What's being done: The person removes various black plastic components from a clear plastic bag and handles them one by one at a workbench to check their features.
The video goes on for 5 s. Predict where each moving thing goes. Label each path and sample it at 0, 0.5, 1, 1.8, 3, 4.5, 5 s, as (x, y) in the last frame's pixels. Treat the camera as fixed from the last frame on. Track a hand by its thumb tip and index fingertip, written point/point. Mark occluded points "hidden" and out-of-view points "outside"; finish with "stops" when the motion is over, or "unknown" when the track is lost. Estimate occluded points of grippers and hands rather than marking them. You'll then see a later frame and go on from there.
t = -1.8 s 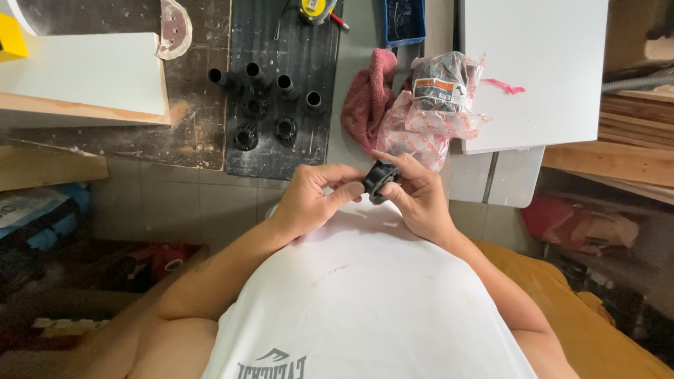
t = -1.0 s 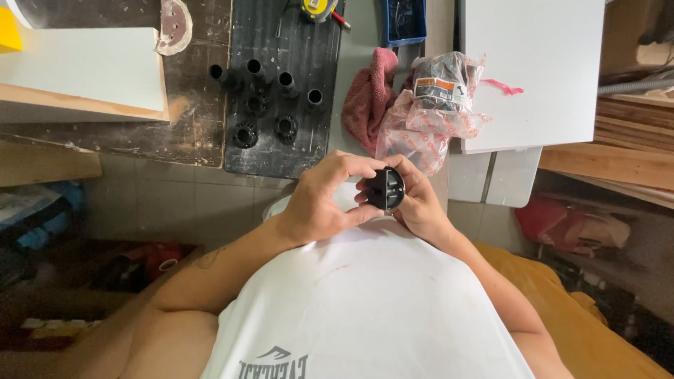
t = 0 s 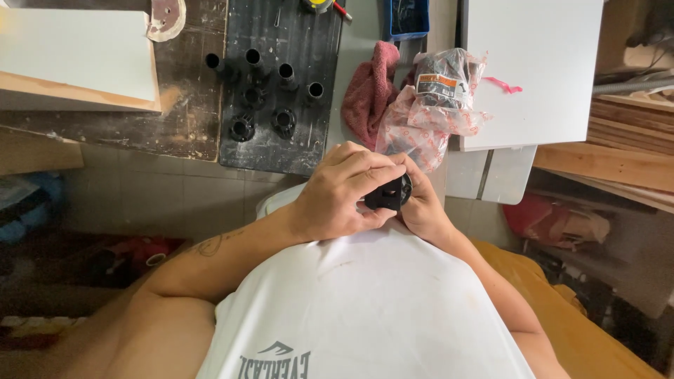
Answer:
black round plastic foot cap: (398, 189) (394, 189) (391, 188) (380, 181) (390, 192) (367, 173) (364, 173)
black rectangular clip plate: (386, 194) (379, 194) (378, 191) (353, 182) (357, 181) (370, 175) (366, 172)
left hand: (394, 203)/(402, 172) (387, 203)/(393, 170) (388, 203)/(392, 168) (358, 202)/(361, 157) (356, 211)/(359, 153) (377, 186)/(385, 149) (371, 185)/(380, 147)
right hand: (383, 184)/(376, 171) (376, 194)/(370, 180) (376, 188)/(372, 173) (368, 172)/(360, 154) (381, 182)/(373, 165) (379, 180)/(380, 172) (376, 178)/(379, 167)

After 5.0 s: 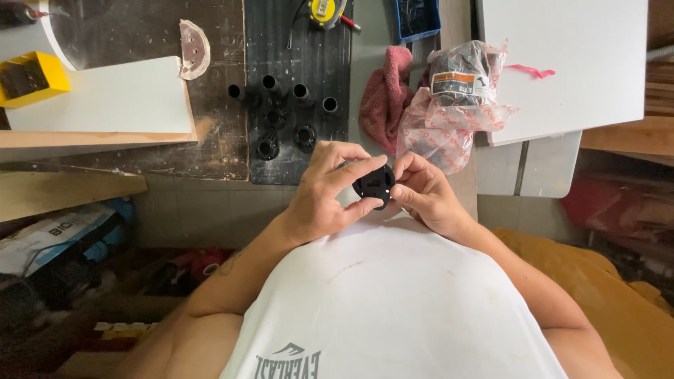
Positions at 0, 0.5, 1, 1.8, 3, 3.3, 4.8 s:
black round plastic foot cap: (379, 182) (381, 180) (379, 184) (380, 175) hidden hidden (351, 141)
black rectangular clip plate: (374, 184) (363, 183) (360, 184) (358, 181) (268, 178) (268, 178) (360, 187)
black plastic leg tube: (330, 106) (330, 106) (330, 106) (330, 106) (330, 106) (315, 113) (391, 189)
left hand: (381, 196)/(383, 158) (375, 199)/(368, 157) (374, 212)/(366, 182) (369, 199)/(358, 180) (284, 190)/(258, 160) (280, 189)/(263, 159) (370, 208)/(377, 166)
right hand: (391, 186)/(394, 174) (390, 186)/(391, 160) (389, 189)/(379, 160) (392, 177)/(384, 158) (324, 127)/(338, 83) (314, 123)/(315, 102) (379, 200)/(383, 177)

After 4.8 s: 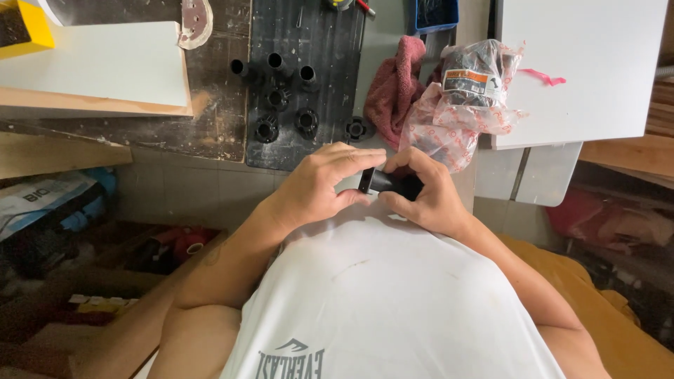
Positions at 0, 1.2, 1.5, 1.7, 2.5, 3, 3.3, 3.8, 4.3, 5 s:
black rectangular clip plate: (366, 180) (382, 210) (384, 209) (385, 204) (378, 188) (380, 185) (382, 191) (374, 194) (345, 170) (258, 139)
black plastic leg tube: (396, 184) (391, 194) (389, 194) (399, 194) (410, 199) (408, 197) (401, 212) (401, 210) (386, 191) (357, 98)
left hand: (374, 202)/(387, 159) (391, 235)/(397, 189) (392, 232)/(397, 185) (394, 228)/(398, 185) (382, 214)/(387, 164) (374, 208)/(391, 164) (385, 206)/(395, 172) (382, 213)/(386, 175) (355, 190)/(350, 152) (227, 131)/(270, 118)
right hand: (383, 194)/(388, 171) (389, 207)/(393, 184) (389, 208)/(398, 183) (389, 207)/(403, 184) (388, 204)/(415, 186) (388, 200)/(408, 192) (397, 197)/(408, 193) (409, 182)/(397, 186) (383, 207)/(387, 173) (351, 110)/(353, 85)

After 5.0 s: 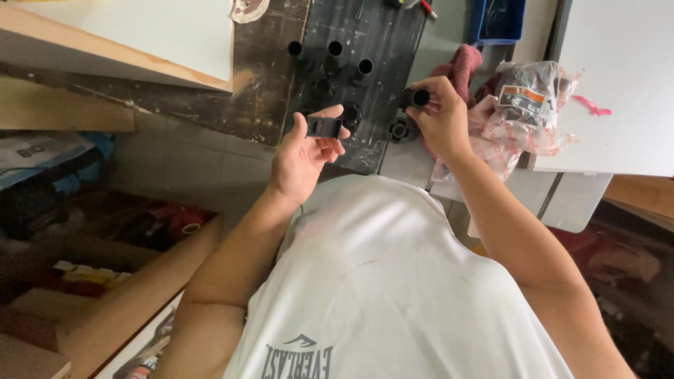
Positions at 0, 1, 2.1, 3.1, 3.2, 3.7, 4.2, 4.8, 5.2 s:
black rectangular clip plate: (323, 127) (287, 136) (441, 192) (351, 171) (333, 177) (362, 173) hidden hidden hidden
black plastic socket base: (351, 116) (346, 115) (452, 185) (356, 144) (347, 133) (362, 123) stops
clear plastic bag with red print: (488, 147) (488, 147) (488, 147) (488, 147) (488, 147) (488, 147) (482, 150) (481, 185) (471, 192)
left hand: (296, 115)/(337, 108) (258, 124)/(301, 119) (453, 212)/(462, 171) (331, 156)/(364, 157) (315, 161)/(346, 163) (355, 160)/(358, 158) (468, 133)/(491, 114) (443, 179)/(447, 190) (445, 190)/(443, 203)
right hand: (408, 111)/(416, 87) (358, 124)/(342, 106) (442, 206)/(455, 163) (356, 156)/(353, 141) (351, 147)/(345, 133) (454, 157)/(455, 147) (519, 146)/(532, 119) (493, 202)/(498, 207) (486, 215)/(506, 188)

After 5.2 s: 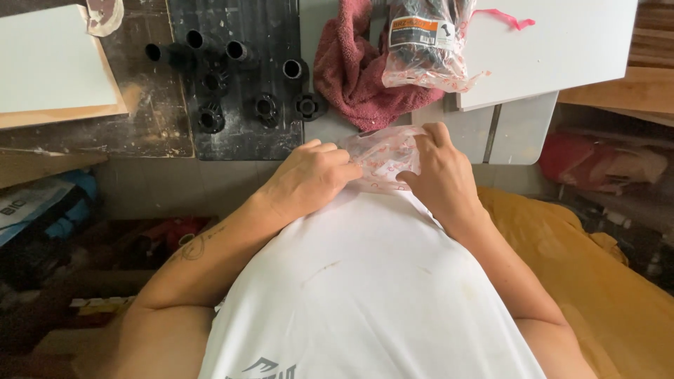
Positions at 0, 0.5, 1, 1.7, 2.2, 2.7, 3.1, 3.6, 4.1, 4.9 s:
black rectangular clip plate: hidden (356, 173) (393, 160) hidden hidden hidden hidden hidden hidden hidden
clear plastic bag with red print: (384, 158) (384, 153) (385, 161) (377, 161) (374, 151) (374, 147) (366, 159) (374, 143) (376, 138) (365, 133)
black C-shaped plastic clip: hidden hidden hidden hidden hidden hidden hidden hidden (350, 141) (361, 156)
left hand: (344, 167)/(345, 181) (355, 159)/(359, 165) (380, 181)/(390, 153) (342, 174)/(345, 170) (361, 159)/(358, 144) (377, 176)/(375, 186) (390, 170)/(393, 152) (387, 164)/(381, 161) (353, 141)/(360, 128) (346, 163)/(360, 154)
right hand: (403, 180)/(419, 144) (391, 177)/(405, 133) (389, 186)/(401, 138) (387, 190)/(395, 142) (391, 174)/(392, 171) (378, 190)/(384, 151) (362, 197)/(367, 158) (372, 188)/(381, 148) (367, 172)/(388, 117) (369, 159)/(371, 164)

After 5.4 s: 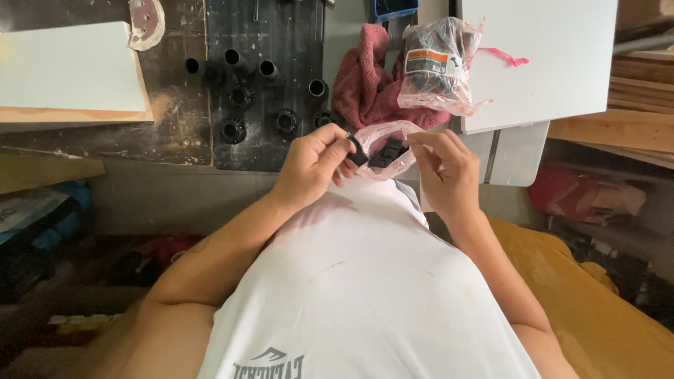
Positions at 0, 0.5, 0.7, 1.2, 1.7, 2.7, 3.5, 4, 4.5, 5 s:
clear plastic bag with red print: (386, 149) (389, 159) (391, 146) (389, 137) (392, 135) (406, 138) (398, 132) stops
black C-shaped plastic clip: (357, 151) (358, 180) (362, 192) (365, 184) (372, 180) hidden (320, 153) (318, 145) (327, 134) (324, 141)
black rectangular clip plate: hidden hidden hidden hidden hidden (448, 144) (367, 161) (353, 149) stops
left hand: (350, 144)/(354, 155) (360, 160)/(352, 175) (372, 171)/(359, 183) (375, 167)/(364, 175) (381, 164)/(368, 171) (383, 144)/(373, 149) (313, 169)/(310, 167) (324, 158)/(316, 128) (326, 142)/(322, 117) (326, 153)/(323, 127)
right hand: (415, 145)/(410, 137) (402, 169)/(398, 171) (401, 158)/(396, 165) (400, 146)/(400, 151) (390, 152)/(400, 155) (426, 149)/(436, 150) (349, 186)/(360, 149) (341, 174)/(353, 132) (340, 167)/(353, 121) (334, 173)/(346, 123)

